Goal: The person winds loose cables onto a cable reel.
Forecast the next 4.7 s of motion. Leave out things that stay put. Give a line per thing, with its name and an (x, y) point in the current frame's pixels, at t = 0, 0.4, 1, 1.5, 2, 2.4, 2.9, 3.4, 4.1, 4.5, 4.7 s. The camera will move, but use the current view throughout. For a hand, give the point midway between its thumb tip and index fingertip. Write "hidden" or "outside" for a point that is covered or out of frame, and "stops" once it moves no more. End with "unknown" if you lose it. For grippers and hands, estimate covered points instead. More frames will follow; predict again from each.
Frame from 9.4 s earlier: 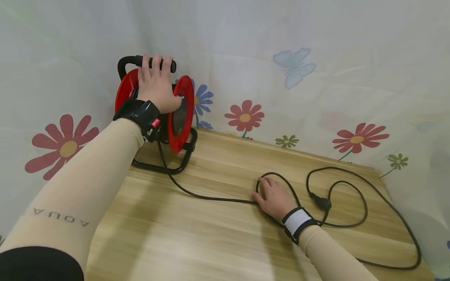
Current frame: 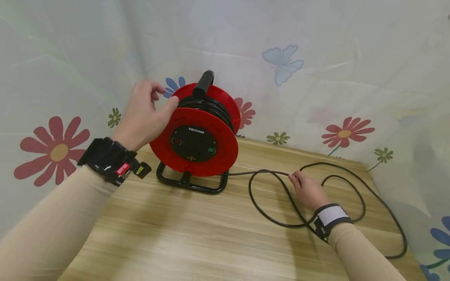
black power cable with plug: (302, 205) (298, 207) (298, 205) (304, 202) (306, 203) (307, 203) (301, 206) (297, 208) (306, 198) stops
left hand: (177, 100) (182, 166) (194, 181) (195, 181) (195, 181) (189, 179) (180, 174) (173, 167) (163, 154) (159, 150) (158, 147)
right hand: (291, 178) (290, 180) (291, 181) (306, 183) (310, 186) (306, 187) (299, 186) (290, 187) (278, 187) (273, 186) (270, 186)

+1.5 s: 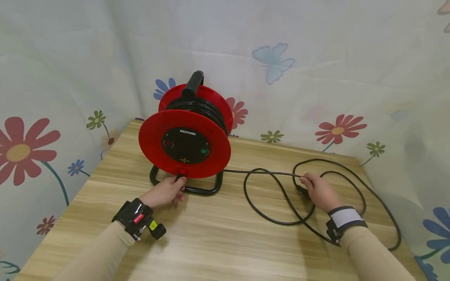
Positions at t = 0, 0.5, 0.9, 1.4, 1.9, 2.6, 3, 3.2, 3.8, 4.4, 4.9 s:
black power cable with plug: (301, 199) (303, 200) (304, 200) (298, 204) (295, 206) (303, 195) (303, 194) (302, 193) (304, 192) (305, 198) (305, 200)
left hand: (189, 184) (189, 183) (184, 182) (174, 177) (166, 171) (155, 157) (150, 154) (149, 151) (149, 145) stops
right hand: (302, 180) (306, 183) (302, 184) (296, 184) (286, 184) (275, 185) (269, 185) (267, 185) (275, 188) (315, 189) (319, 192)

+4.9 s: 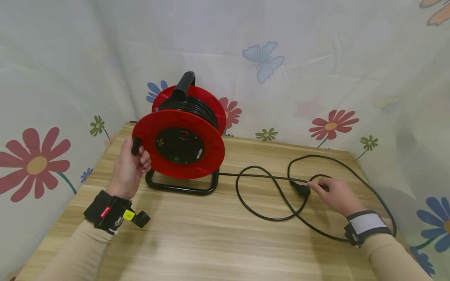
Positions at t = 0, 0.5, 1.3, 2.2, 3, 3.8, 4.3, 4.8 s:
black power cable with plug: (300, 195) (299, 197) (296, 198) (289, 201) (285, 199) (285, 201) (281, 198) (280, 196)
left hand: (144, 144) (146, 137) (157, 130) (174, 129) (184, 130) (192, 136) (200, 141) (210, 146)
right hand: (313, 187) (307, 189) (297, 190) (284, 190) (277, 189) (275, 191) (269, 191) (264, 190)

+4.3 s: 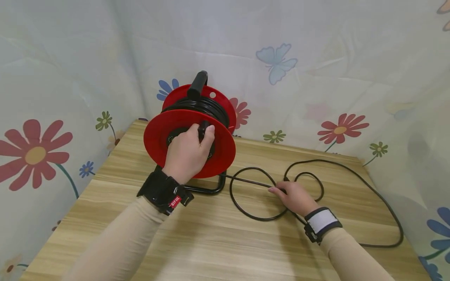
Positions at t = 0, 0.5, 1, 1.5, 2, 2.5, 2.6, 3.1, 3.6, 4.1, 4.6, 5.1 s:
black power cable with plug: (288, 199) (287, 197) (286, 192) (287, 193) (291, 199) (299, 199) (299, 199) (302, 202) (300, 204) stops
left hand: (212, 137) (222, 143) (230, 154) (231, 154) (233, 156) (232, 157) (232, 157) (234, 160) (232, 164) (232, 169) (229, 175) (225, 179)
right hand: (276, 191) (272, 190) (264, 188) (264, 189) (303, 184) (324, 184) (326, 184) (326, 184) (319, 183) (313, 183) (304, 184) (298, 184)

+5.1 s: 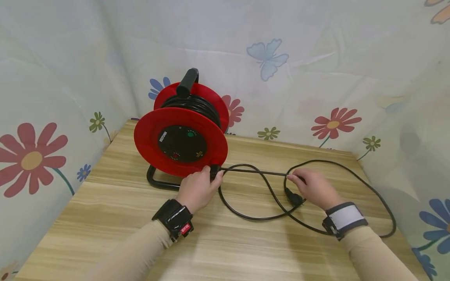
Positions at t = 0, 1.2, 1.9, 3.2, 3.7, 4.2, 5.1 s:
black power cable with plug: (293, 199) (287, 202) (283, 203) (292, 203) (293, 203) (291, 203) (285, 201)
left hand: (219, 176) (206, 183) (198, 184) (197, 185) (193, 185) (185, 183) (172, 177)
right hand: (292, 179) (274, 180) (269, 179) (300, 185) (296, 184) (289, 181) (278, 181)

